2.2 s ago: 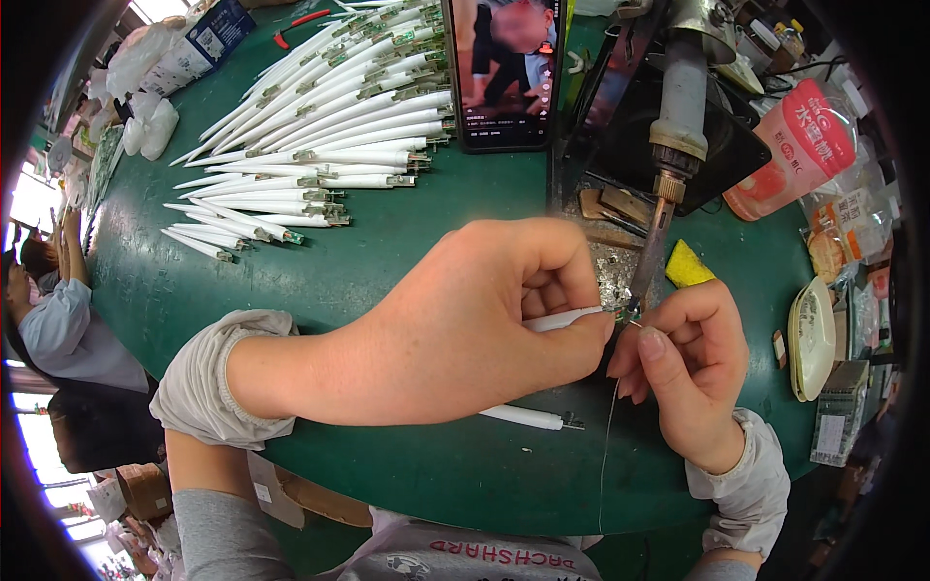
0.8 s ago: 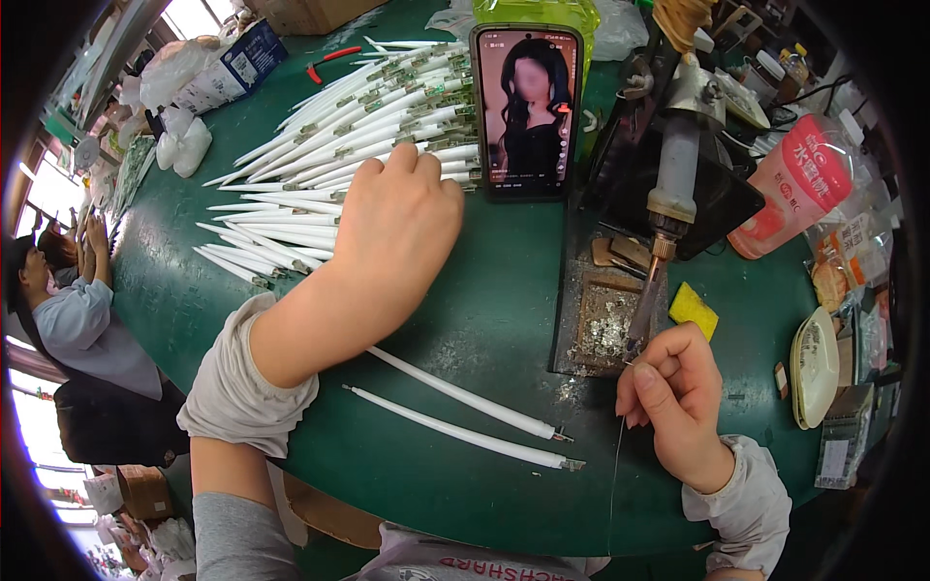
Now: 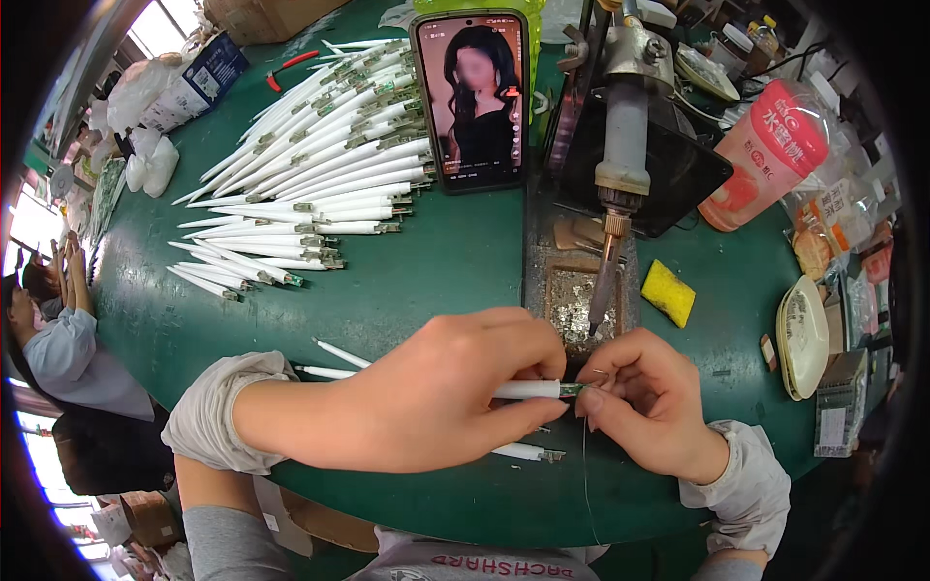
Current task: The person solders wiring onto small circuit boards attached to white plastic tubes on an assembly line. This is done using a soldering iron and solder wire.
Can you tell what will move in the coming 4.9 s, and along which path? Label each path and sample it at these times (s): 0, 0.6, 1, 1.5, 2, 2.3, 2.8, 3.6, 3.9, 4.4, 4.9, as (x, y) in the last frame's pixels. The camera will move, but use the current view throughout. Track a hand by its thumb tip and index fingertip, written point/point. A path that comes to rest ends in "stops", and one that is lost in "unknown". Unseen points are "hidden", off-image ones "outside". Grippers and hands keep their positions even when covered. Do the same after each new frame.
thin solder wire: (586, 462) (593, 463) (598, 459) (595, 458) (603, 465) (603, 464) (603, 467) (601, 451) (613, 446) (600, 442) (598, 442)
white tube with circuit board: (509, 389) (510, 373) (510, 382) (523, 386) (515, 387) (513, 380) (513, 382) (507, 381) (507, 364) stops
left hand: (546, 407)/(554, 377) (556, 387)/(553, 381) (550, 396)/(546, 384) (547, 400)/(552, 379) (547, 404)/(548, 387) (554, 393)/(549, 383) (550, 391)/(546, 380) (547, 390)/(543, 380) (551, 373)/(547, 366) (558, 364)/(554, 357) (562, 365)/(557, 356)
right hand: (581, 398)/(584, 373) (586, 392)/(595, 373) (585, 392)/(592, 370) (582, 392)/(585, 376) (584, 394)/(586, 376) (588, 397)/(589, 380) (587, 400)/(591, 379) (602, 381)/(611, 360) (610, 381)/(623, 358) (615, 364)/(634, 351) (616, 363)/(635, 348)

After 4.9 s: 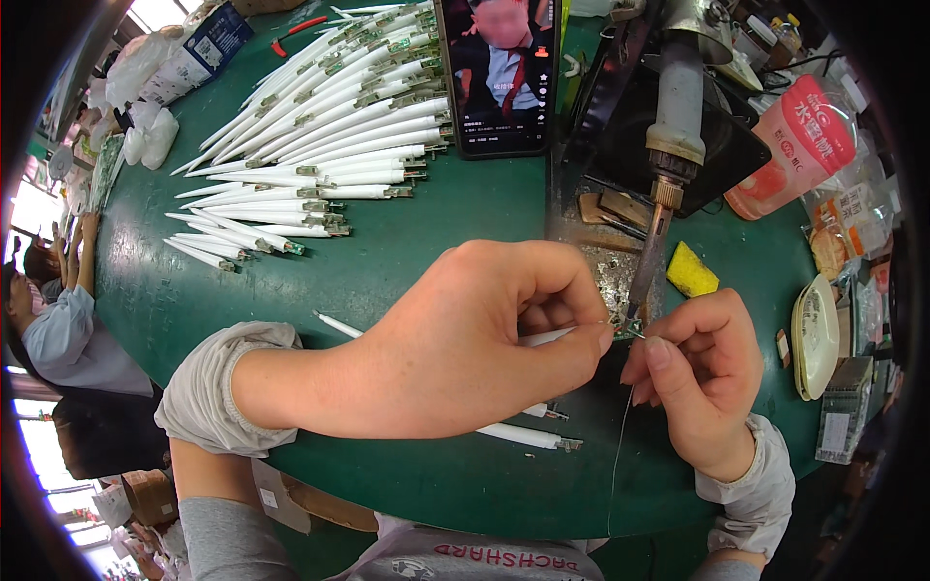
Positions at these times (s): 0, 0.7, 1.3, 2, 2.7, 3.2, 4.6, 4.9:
thin solder wire: (622, 433) (623, 455) (626, 458) (617, 423) (622, 421) (627, 423) (592, 450) (596, 443)
white tube with circuit board: (533, 340) (550, 373) (568, 354) (548, 329) (555, 320) (529, 366) (349, 331) (349, 331)
left hand: (590, 349)/(585, 338) (570, 385)/(579, 364) (578, 379)/(576, 366) (585, 346)/(584, 333) (580, 344)/(578, 331) (560, 386)/(563, 367) (546, 391)/(563, 362) (558, 392)/(563, 369)
right hand: (646, 349)/(665, 334) (609, 376)/(617, 350) (617, 396)/(632, 367) (650, 341)/(654, 329) (654, 338)/(660, 328) (649, 323)/(655, 321) (604, 394)/(608, 370) (603, 390)/(611, 360)

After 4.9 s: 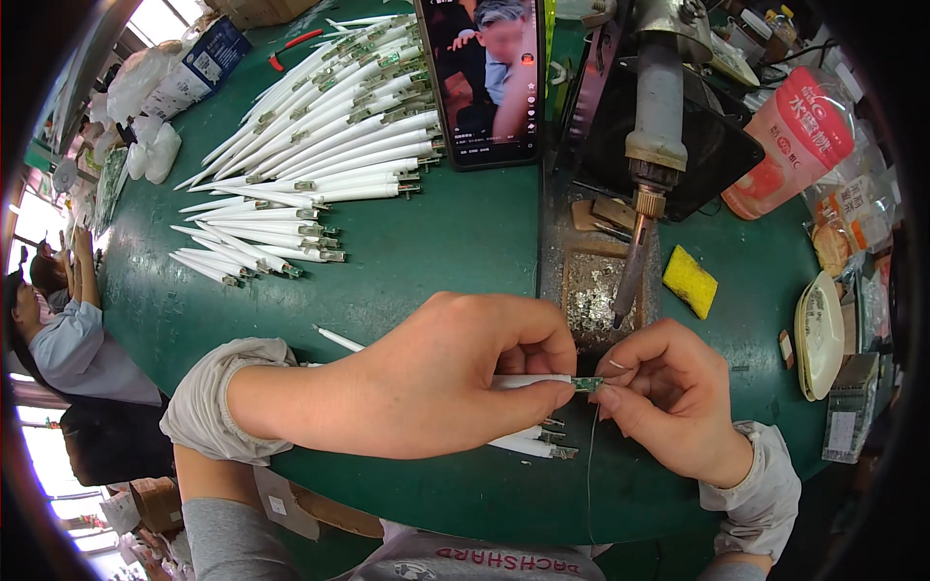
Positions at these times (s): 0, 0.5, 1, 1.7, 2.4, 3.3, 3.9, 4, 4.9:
thin solder wire: (591, 450) (605, 464) (604, 465) (610, 437) (615, 435) (617, 471) (620, 468) (618, 470) (621, 441)
white tube with circuit board: (516, 382) (521, 378) (524, 373) (535, 341) (536, 338) (547, 347) (550, 375) (543, 377) (530, 369)
left hand: (551, 401)/(556, 377) (564, 393)/(557, 382) (566, 387)/(559, 372) (572, 354)/(565, 339) (573, 352)/(567, 333) (578, 367)/(574, 353) (579, 388)/(579, 374) (576, 392)/(576, 371) (573, 382)/(574, 356)
right hand: (598, 398)/(606, 367) (605, 397)/(610, 380) (613, 395)/(607, 374) (638, 359)/(647, 346) (645, 357)/(657, 335) (618, 416)/(610, 385) (621, 403)/(619, 376) (615, 408)/(615, 382) (641, 364)/(653, 351)

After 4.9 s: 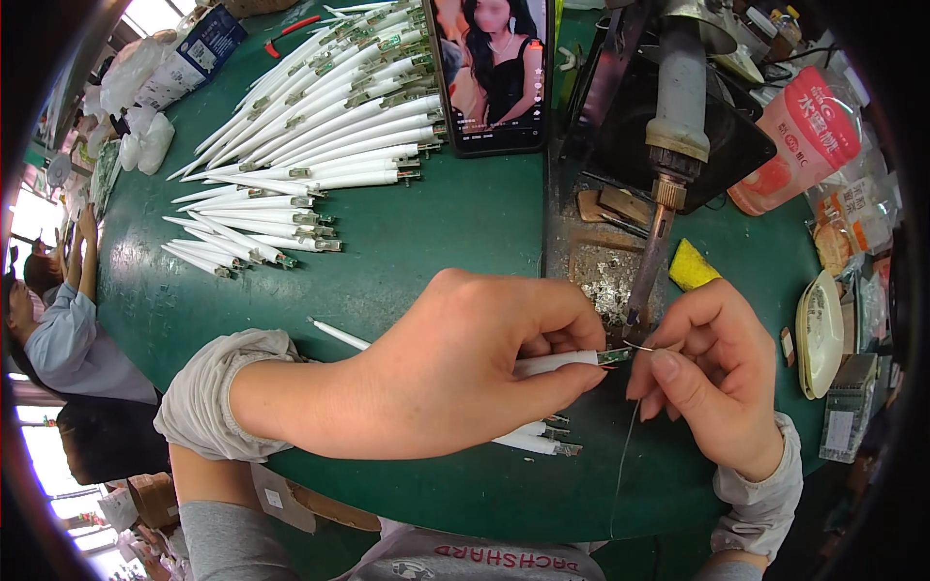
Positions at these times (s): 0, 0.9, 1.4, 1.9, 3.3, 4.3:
white tube with circuit board: (535, 365) (535, 358) (537, 350) (530, 355) (368, 323) (368, 323)
white tube with circuit board: hidden hidden hidden hidden (330, 194) (534, 384)
left hand: (579, 377)/(580, 350) (573, 361)/(585, 344) (585, 349)/(592, 342) (576, 359)/(584, 349) (428, 255)/(450, 233) (574, 408)/(572, 393)
right hand: (649, 360)/(660, 347) (642, 365)/(659, 355) (649, 356)/(665, 340) (653, 359)/(668, 341) (609, 379)/(624, 362) unknown

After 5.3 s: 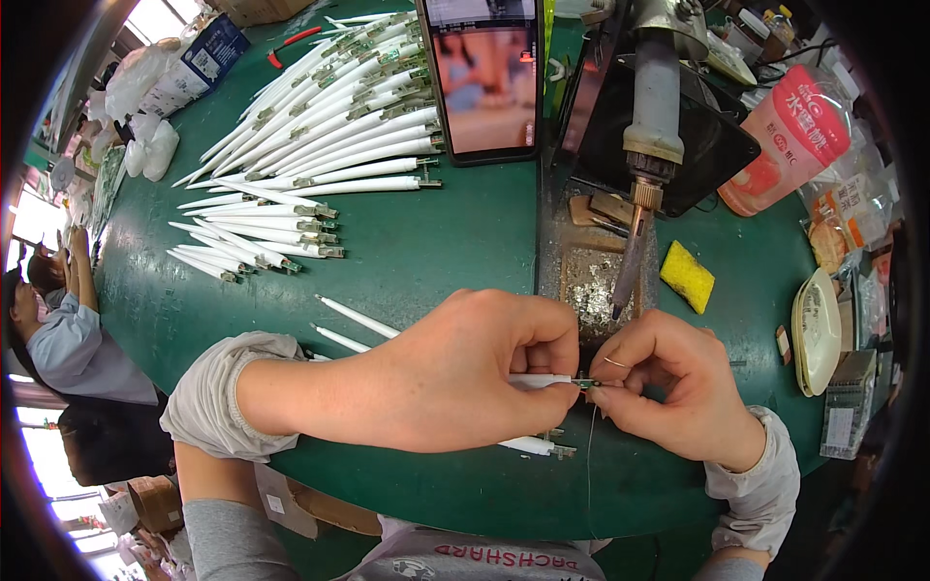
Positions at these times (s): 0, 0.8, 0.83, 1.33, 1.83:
thin solder wire: (590, 443) (606, 424) (606, 424) (606, 428) (610, 441)
white tube with circuit board: (526, 381) (524, 338) (523, 339) (519, 348) (543, 359)
left hand: (559, 401)/(553, 390) (588, 333)/(571, 332) (589, 332)/(571, 332) (582, 324)/(566, 327) (584, 369)/(572, 363)
right hand: (599, 396)/(608, 378) (641, 344)/(643, 329) (641, 344)/(644, 329) (641, 349)/(646, 330) (606, 372)/(621, 357)

